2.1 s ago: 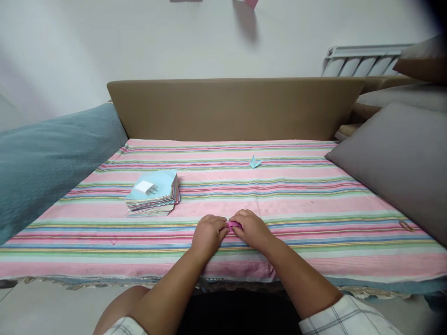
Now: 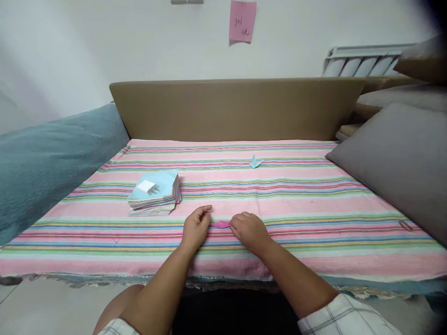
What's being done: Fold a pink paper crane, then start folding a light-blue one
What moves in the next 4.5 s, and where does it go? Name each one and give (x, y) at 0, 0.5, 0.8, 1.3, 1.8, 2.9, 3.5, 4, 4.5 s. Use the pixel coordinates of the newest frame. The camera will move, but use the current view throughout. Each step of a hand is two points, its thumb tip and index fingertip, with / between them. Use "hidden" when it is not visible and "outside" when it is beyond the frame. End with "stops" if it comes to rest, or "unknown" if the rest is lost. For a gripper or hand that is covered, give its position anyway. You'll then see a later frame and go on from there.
pink origami paper: (223, 224) (224, 219) (233, 211) stops
left hand: (210, 213)/(211, 207) (211, 211)/(211, 204) (229, 215)/(227, 209) (230, 210)/(225, 213) (229, 212)/(229, 212) (231, 215)/(231, 213) (232, 216)/(232, 213) (233, 218)/(229, 214) (232, 220)/(229, 216)
right hand: (232, 225)/(233, 228) (234, 219)/(233, 223) (233, 210)/(231, 214) (229, 211)/(228, 215) (231, 211)/(228, 213) (236, 212)/(227, 214) (234, 213)/(229, 208) (235, 215)/(229, 215) (233, 217)/(229, 216)

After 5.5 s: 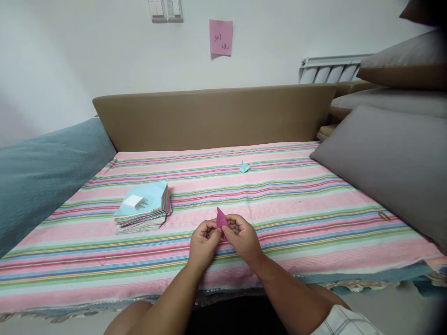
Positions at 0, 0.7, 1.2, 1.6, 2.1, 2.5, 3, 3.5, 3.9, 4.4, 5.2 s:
left hand: (223, 228)/(219, 228) (223, 232)/(224, 229) (224, 231)/(225, 228) (225, 230)/(224, 226) (223, 227)/(221, 224) (223, 227)/(220, 224) (223, 228)/(219, 224) (223, 228)/(218, 224) (223, 228)/(217, 219) (224, 227)/(217, 224) (220, 224)/(215, 227)
right hand: (223, 226)/(221, 220) (225, 229)/(221, 220) (225, 227)/(224, 220) (225, 226)/(229, 221) (223, 229)/(224, 228) (225, 226)/(225, 225) (226, 225)/(229, 219) (224, 225)/(226, 217) (224, 227)/(226, 218) (223, 229)/(226, 221) (219, 235)/(221, 240)

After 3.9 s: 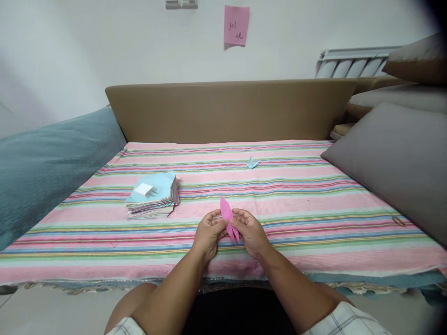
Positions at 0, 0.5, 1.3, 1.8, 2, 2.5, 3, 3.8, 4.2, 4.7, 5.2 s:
pink origami paper: (228, 218) (227, 219) (222, 215) (221, 215) (219, 214) (218, 214) (234, 230) stops
left hand: (230, 220)/(223, 211) (230, 219)/(223, 216) (227, 216)/(222, 219) (226, 214)/(221, 217) (225, 214)/(220, 217) (222, 212)/(217, 215) (231, 227)/(237, 224) (237, 240)/(238, 229) stops
right hand: (231, 219)/(233, 211) (229, 221)/(232, 214) (225, 227)/(227, 232) (225, 228)/(227, 234) (224, 227)/(229, 235) (231, 226)/(231, 221) (234, 216)/(237, 215) (236, 222)/(232, 221) (238, 223)/(231, 215) (237, 223)/(229, 217) (238, 223)/(228, 212)

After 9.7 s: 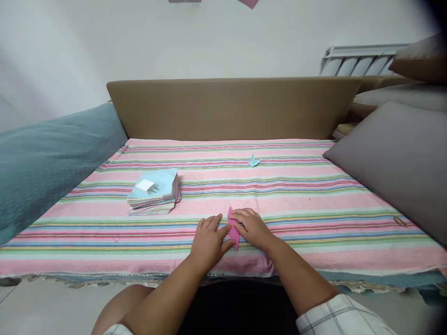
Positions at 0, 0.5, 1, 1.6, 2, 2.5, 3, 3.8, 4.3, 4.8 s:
left hand: (232, 241)/(231, 226) (232, 242)/(233, 226) (226, 236)/(233, 225) (227, 240)/(236, 231) (227, 240)/(238, 226) (228, 240)/(237, 227) (227, 240)/(237, 226) (227, 240)/(238, 227) (223, 236)/(232, 225) (226, 233)/(235, 224)
right hand: (235, 223)/(228, 218) (235, 224)/(227, 218) (233, 238)/(228, 217) (233, 231)/(231, 221) (234, 220)/(229, 213) (235, 220)/(229, 213) (236, 218)/(232, 203) (237, 222)/(230, 220) (237, 224)/(232, 221) (239, 228)/(234, 229)

